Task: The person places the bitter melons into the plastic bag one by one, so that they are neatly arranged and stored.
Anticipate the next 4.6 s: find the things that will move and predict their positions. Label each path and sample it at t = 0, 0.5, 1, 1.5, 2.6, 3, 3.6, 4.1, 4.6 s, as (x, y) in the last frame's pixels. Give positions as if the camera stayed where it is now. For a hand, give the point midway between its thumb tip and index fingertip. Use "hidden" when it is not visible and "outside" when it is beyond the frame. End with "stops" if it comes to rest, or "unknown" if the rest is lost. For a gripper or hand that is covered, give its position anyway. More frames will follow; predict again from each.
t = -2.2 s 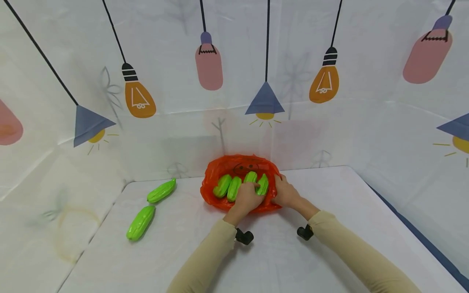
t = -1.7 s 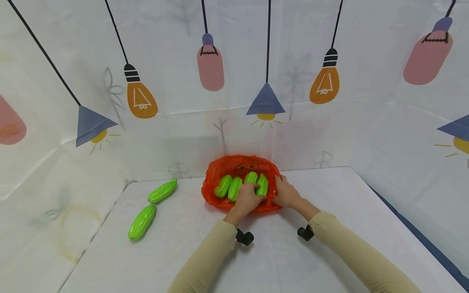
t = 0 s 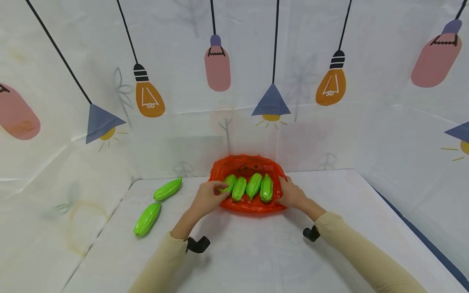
green bitter melon: (147, 219) (147, 219) (147, 219) (148, 218) (154, 216) (166, 207) (194, 190) (218, 178) (234, 175)
left hand: (229, 192) (192, 208) (153, 212) (142, 218) (151, 218) (165, 209) (194, 194) (219, 182) (236, 175)

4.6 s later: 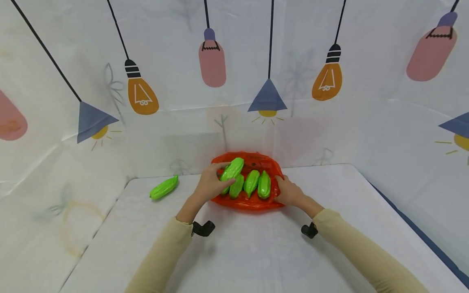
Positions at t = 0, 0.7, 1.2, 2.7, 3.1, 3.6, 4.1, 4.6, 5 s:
left hand: (233, 173) (234, 177) (234, 179) (232, 177) (227, 173) (196, 176) (168, 184) (161, 185) (161, 186)

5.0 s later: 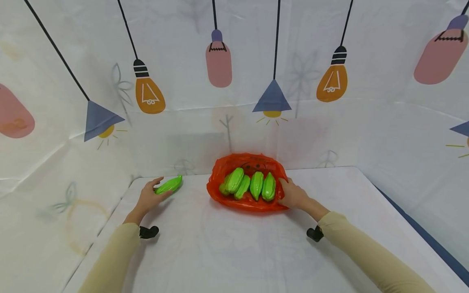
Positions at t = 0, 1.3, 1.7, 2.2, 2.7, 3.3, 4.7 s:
green bitter melon: (169, 186) (172, 185) (176, 181) (183, 172) (197, 160) (230, 166) (253, 176)
left hand: (165, 186) (167, 188) (173, 185) (180, 175) (196, 164) (230, 172) (254, 179)

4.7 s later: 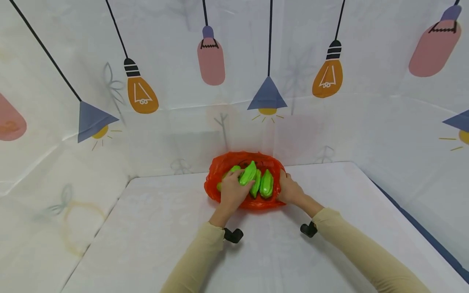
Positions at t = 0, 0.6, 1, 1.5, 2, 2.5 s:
green bitter melon: (248, 174) (255, 174) stops
left hand: (250, 177) (258, 177) (261, 178) (264, 177) (264, 178) (261, 177)

